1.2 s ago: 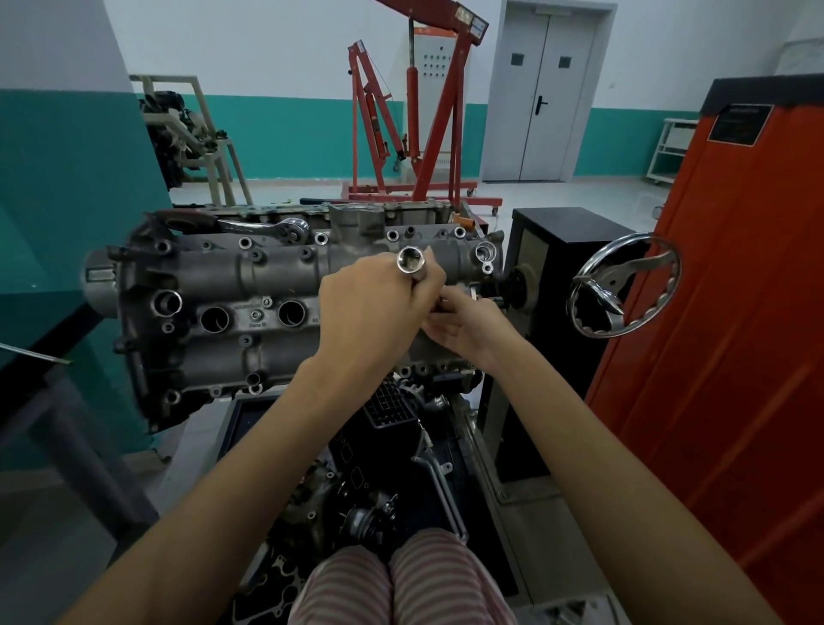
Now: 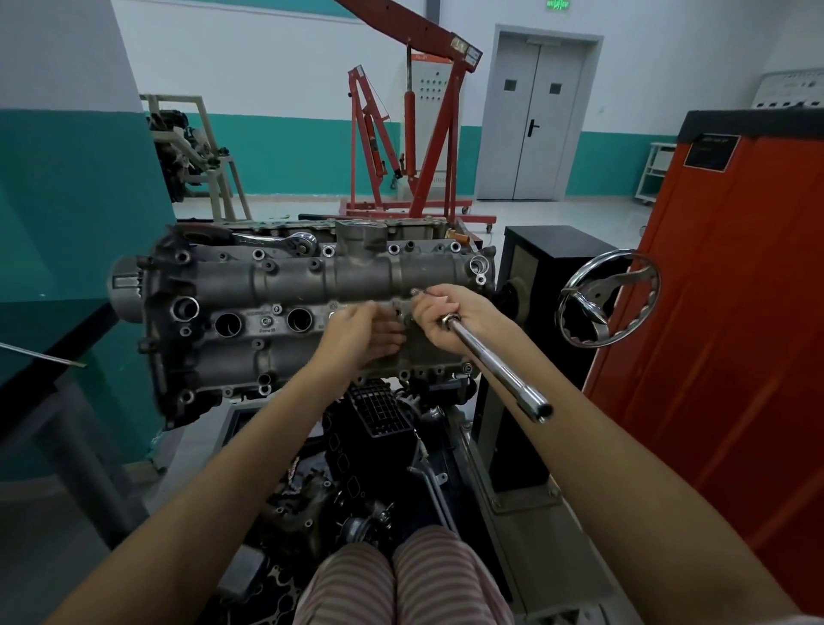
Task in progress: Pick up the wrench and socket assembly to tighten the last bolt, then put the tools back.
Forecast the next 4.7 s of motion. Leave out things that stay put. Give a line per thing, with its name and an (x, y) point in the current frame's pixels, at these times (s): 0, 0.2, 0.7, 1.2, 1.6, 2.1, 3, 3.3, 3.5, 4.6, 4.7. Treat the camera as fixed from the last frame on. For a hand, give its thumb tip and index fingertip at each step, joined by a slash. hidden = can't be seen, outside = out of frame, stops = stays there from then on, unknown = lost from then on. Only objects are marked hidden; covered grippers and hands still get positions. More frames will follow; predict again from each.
chrome extension bar: (493, 365) (476, 395) (364, 445) (260, 405) (252, 404) (259, 433) (281, 396) (287, 381) (263, 372) (208, 325) (209, 328)
ratchet wrench with red and black handle: (251, 238) (251, 238) (251, 238) (251, 238) (251, 238) (251, 238) (251, 238) (251, 238) (251, 238) (241, 173) (239, 169)
chrome deep socket: (418, 298) (398, 296) (320, 315) (328, 315) (336, 308) (363, 313) (263, 334) (250, 320) (252, 309) (201, 267) (198, 270)
spark plug: hidden (383, 288) (271, 294) hidden hidden hidden (227, 331) (226, 319) (217, 304) (176, 290) (173, 292)
left hand: (376, 305)/(397, 318) (382, 276)/(409, 294) (242, 266)/(263, 271) (310, 322)/(309, 354) (315, 332)/(313, 345) (325, 331)/(311, 367) (258, 335)/(271, 336) (257, 322)/(270, 322) (250, 299)/(264, 300) (193, 254)/(221, 260) (189, 258)/(217, 262)
right hand: (419, 295)/(427, 290) (390, 289)/(392, 290) (297, 275)/(301, 315) (330, 264)/(329, 288) (338, 280)/(317, 293) (356, 300)/(335, 318) (263, 323)/(255, 334) (267, 322)/(256, 330) (267, 275)/(266, 278) (264, 200)/(272, 194) (251, 196)/(262, 195)

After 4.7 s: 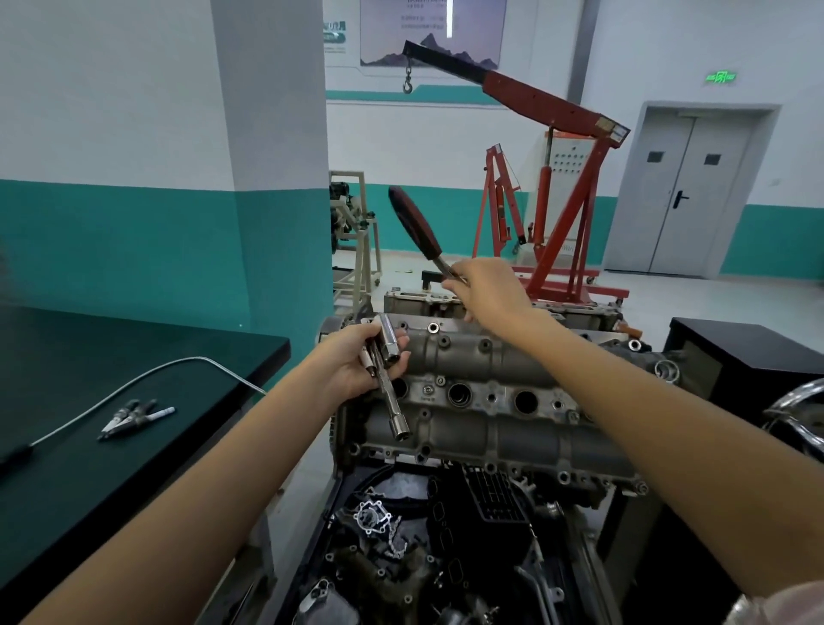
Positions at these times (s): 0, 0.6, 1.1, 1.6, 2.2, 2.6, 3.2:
chrome extension bar: (388, 390) (355, 407) (228, 436) (65, 444) (56, 454) (82, 454) (57, 467)
ratchet wrench with red and black handle: (434, 254) (390, 377) (247, 397) (114, 431) (115, 450) (125, 441) (131, 440)
chrome deep socket: (388, 338) (360, 349) (239, 376) (123, 395) (106, 406) (128, 408) (115, 409)
spark plug: (366, 354) (337, 370) (213, 399) hidden hidden hidden (101, 413)
left hand: (384, 327)/(402, 332) (354, 337)/(371, 348) (246, 363)/(246, 371) (135, 386)/(127, 393) (114, 391)/(93, 410) (114, 398)/(109, 381) (73, 426)/(67, 426)
right hand: (442, 279)/(448, 277) (380, 344)/(383, 325) (250, 361)/(243, 365) (127, 403)/(137, 408) (128, 428)/(139, 431) (165, 407)/(160, 430) (154, 408)/(156, 424)

